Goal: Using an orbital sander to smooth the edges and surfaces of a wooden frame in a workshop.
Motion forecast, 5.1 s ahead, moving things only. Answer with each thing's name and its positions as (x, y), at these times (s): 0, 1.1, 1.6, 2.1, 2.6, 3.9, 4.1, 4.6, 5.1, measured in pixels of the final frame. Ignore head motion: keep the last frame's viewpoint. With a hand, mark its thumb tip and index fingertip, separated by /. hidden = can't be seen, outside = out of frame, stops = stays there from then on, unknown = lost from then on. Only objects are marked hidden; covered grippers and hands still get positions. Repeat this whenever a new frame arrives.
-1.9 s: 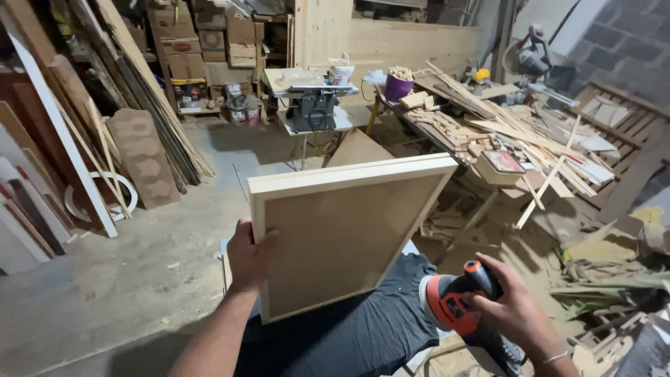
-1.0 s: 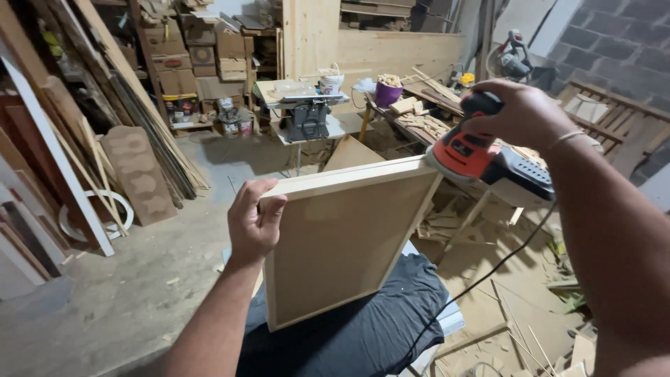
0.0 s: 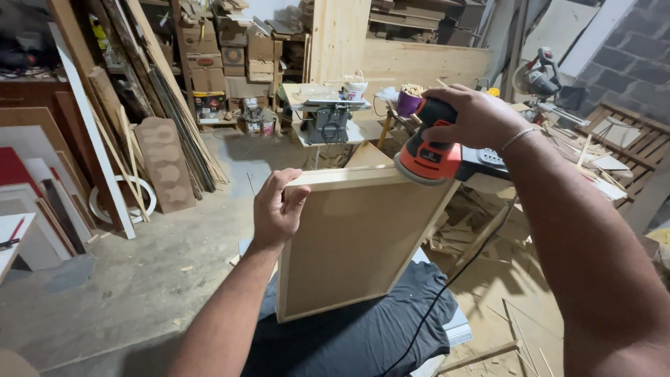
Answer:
wooden frame with brown panel: (354, 243) (355, 242) (347, 246) (341, 259) (351, 262) (357, 261) (360, 259) stops
orange and black orbital sander: (438, 153) (371, 148) (344, 151) (324, 157) (321, 158) (316, 161) (317, 160) (347, 154) (324, 162)
left hand: (307, 191)/(300, 173) (315, 201)/(295, 204) (312, 203)/(294, 207) (309, 204)/(296, 202) (316, 207)/(298, 211) (306, 205)/(297, 207) (306, 205)/(295, 209) (311, 207)/(297, 210) (312, 209)/(299, 214)
right hand: (424, 139)/(426, 94) (361, 131)/(355, 93) (324, 136)/(324, 94) (307, 144)/(301, 95) (299, 149)/(290, 97) (296, 144)/(284, 100) (294, 142)/(283, 100) (329, 137)/(320, 100) (305, 146)/(292, 102)

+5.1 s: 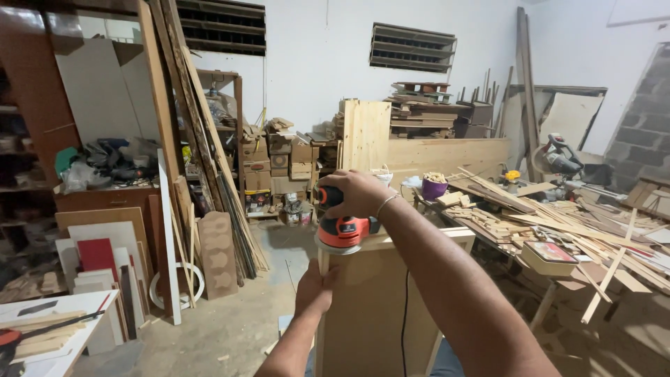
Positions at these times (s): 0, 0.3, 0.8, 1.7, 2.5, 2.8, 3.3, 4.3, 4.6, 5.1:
wooden frame with brown panel: (382, 314) (379, 307) (381, 296) (373, 295) (374, 285) (374, 288) (375, 291) (385, 305) stops
orange and black orbital sander: (342, 226) (339, 226) (356, 222) (334, 225) (347, 224) (342, 225) (337, 226) (407, 219) (426, 218) (411, 219)
right hand: (328, 214)/(319, 186) (324, 215)/(315, 187) (341, 210)/(333, 182) (320, 212)/(309, 185) (332, 211)/(325, 180) (325, 212)/(320, 183) (320, 211)/(312, 185) (393, 206)/(390, 188) (411, 204)/(407, 182) (396, 205)/(394, 184)

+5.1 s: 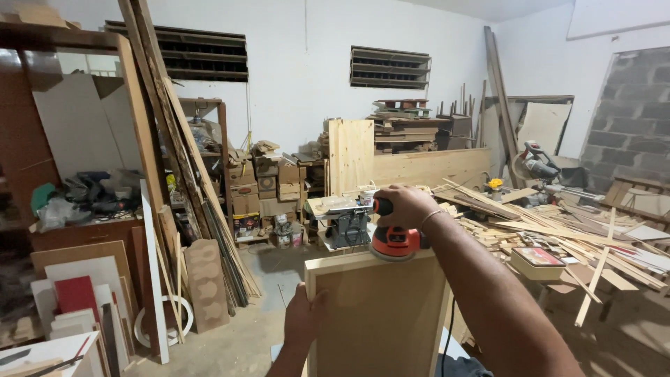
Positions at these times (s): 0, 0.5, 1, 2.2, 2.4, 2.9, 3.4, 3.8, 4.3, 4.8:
wooden frame with brown panel: (377, 323) (372, 322) (366, 308) (374, 313) (375, 316) (378, 321) (378, 322) (375, 324) stops
orange and black orbital sander: (396, 235) (362, 240) (328, 243) (359, 238) (374, 235) (413, 231) (413, 230) (391, 234) (361, 241) (332, 244)
right hand: (380, 222)/(377, 201) (345, 227)/(344, 209) (309, 230)/(305, 204) (343, 224)/(339, 203) (356, 223)/(354, 200) (397, 218)/(392, 196) (397, 218)/(393, 197) (376, 222)/(371, 202) (345, 226)/(339, 204) (314, 232)/(308, 204)

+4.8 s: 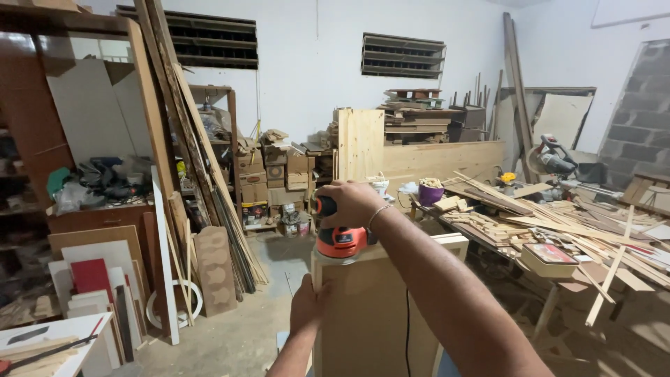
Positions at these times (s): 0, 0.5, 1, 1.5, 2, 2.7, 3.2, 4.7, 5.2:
wooden frame with brown panel: (379, 316) (375, 313) (375, 315) (381, 313) (388, 318) (387, 318) (396, 314) (395, 319) (395, 319)
orange and black orbital sander: (340, 237) (330, 235) (371, 230) (410, 226) (417, 228) (464, 225) (478, 225) (445, 221) (448, 222)
left hand: (327, 283)/(320, 293) (327, 281)/(324, 285) (329, 280)/(321, 285) (330, 278)/(320, 282) (345, 251)/(349, 247) (387, 263)/(364, 252) stops
right hand: (322, 224)/(317, 195) (311, 223)/(306, 197) (355, 215)/(351, 198) (394, 212)/(394, 196) (401, 219)/(397, 192) (446, 214)/(443, 189) (460, 214)/(457, 189) (430, 214)/(424, 187) (432, 215)/(426, 187)

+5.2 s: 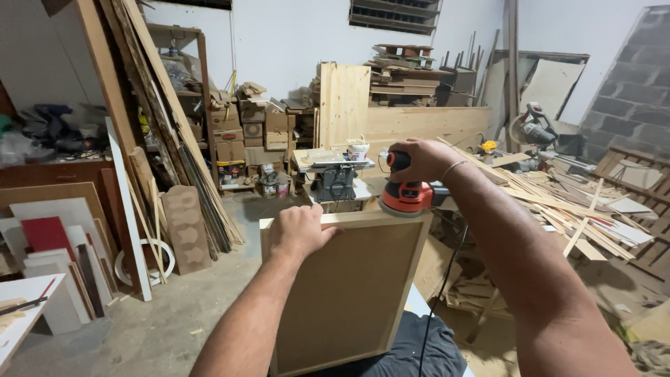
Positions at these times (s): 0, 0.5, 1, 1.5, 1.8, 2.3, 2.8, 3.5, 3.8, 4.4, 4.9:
orange and black orbital sander: (408, 192) (415, 192) (415, 192) (433, 193) (434, 193) (432, 195) (432, 195) (428, 194) (421, 193) (405, 196) (427, 195)
right hand: (391, 183)/(388, 152) (400, 182)/(396, 153) (401, 182)/(396, 152) (414, 183)/(411, 154) (418, 183)/(417, 153) (416, 186)/(414, 154) (415, 185)/(415, 154) (410, 185)/(410, 153) (402, 184)/(401, 153) (388, 186)/(384, 153) (410, 185)/(408, 154)

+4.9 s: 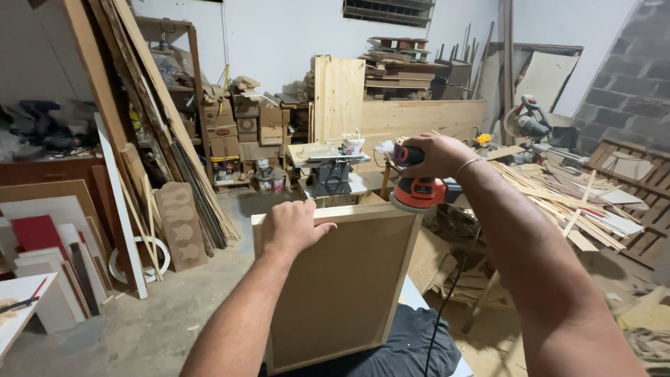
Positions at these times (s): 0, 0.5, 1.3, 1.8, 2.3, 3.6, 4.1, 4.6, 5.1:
wooden frame with brown panel: (335, 287) (335, 286) (334, 286) (336, 285) (335, 287) (322, 290) (318, 294) (321, 293) (325, 291)
orange and black orbital sander: (421, 187) (404, 188) (380, 193) (418, 187) (388, 191) (321, 196) (284, 202) (325, 199) (377, 192)
left hand: (330, 228)/(308, 216) (330, 228)/(309, 216) (320, 230)/(301, 213) (329, 230)/(308, 216) (319, 215)/(307, 215) (284, 243)/(271, 249) (279, 242)/(270, 247) (280, 246)/(272, 250) (285, 246)/(274, 248)
right hand: (403, 178)/(401, 147) (386, 178)/(384, 148) (365, 186)/(359, 152) (402, 177)/(400, 146) (371, 181)/(367, 148) (301, 187)/(298, 153) (262, 193)/(258, 156) (308, 191)/(304, 154) (360, 185)/(357, 150)

